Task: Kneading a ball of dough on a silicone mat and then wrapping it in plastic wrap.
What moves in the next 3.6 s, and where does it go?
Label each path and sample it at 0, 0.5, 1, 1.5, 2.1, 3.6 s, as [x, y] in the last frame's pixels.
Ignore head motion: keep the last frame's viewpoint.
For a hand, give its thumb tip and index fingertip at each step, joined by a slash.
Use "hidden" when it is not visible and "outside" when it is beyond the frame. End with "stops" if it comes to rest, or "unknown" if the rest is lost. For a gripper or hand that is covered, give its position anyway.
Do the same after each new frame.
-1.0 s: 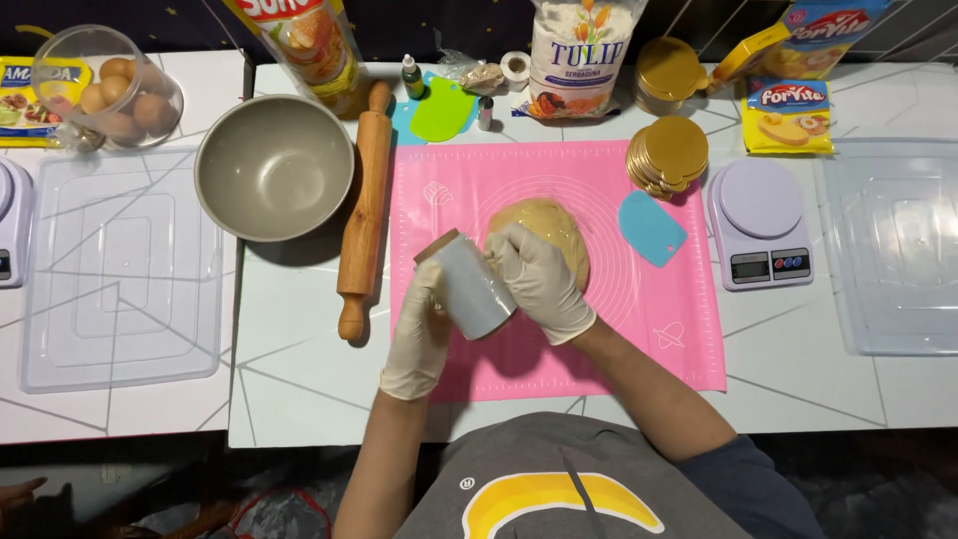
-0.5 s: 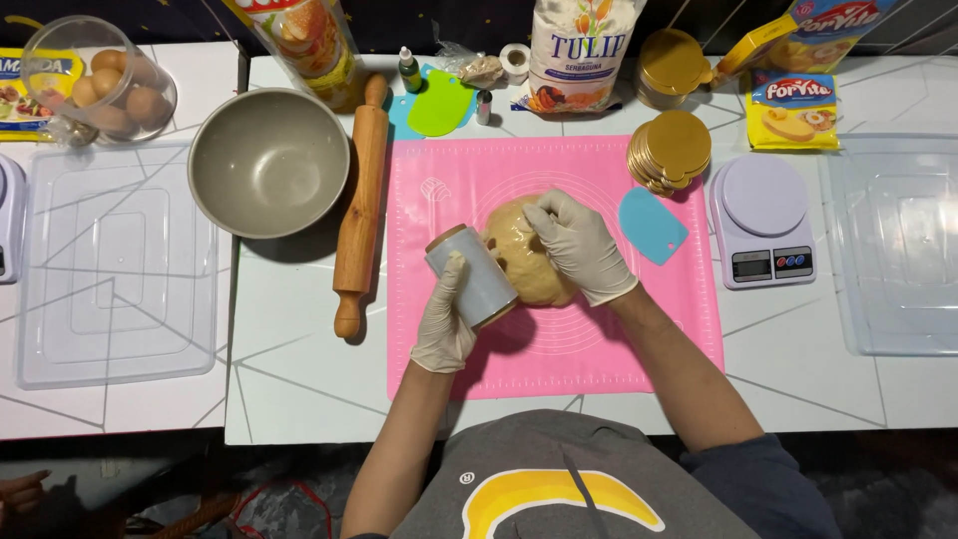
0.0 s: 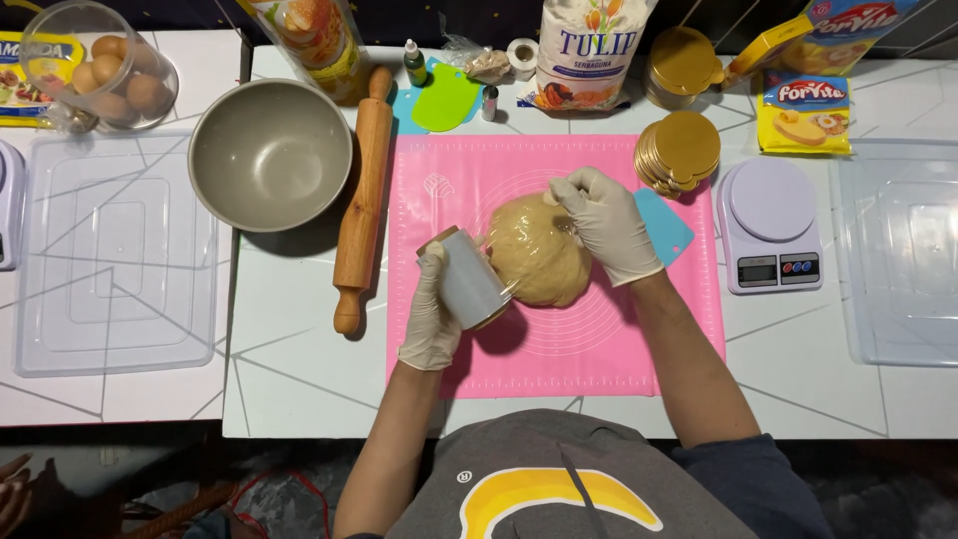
roll of plastic wrap: [465, 279] [467, 278] [461, 272] [452, 278] [452, 288] [189, 318]
left hand: [437, 248]/[464, 241] [481, 245]/[433, 238] [500, 248]/[437, 247] [479, 248]/[421, 251] [478, 256]/[417, 251] [194, 294]/[66, 299]
right hand: [551, 180]/[556, 195] [569, 177]/[575, 192] [563, 193]/[580, 187] [492, 245]/[489, 202] [467, 245]/[465, 244] [475, 238]/[487, 180]

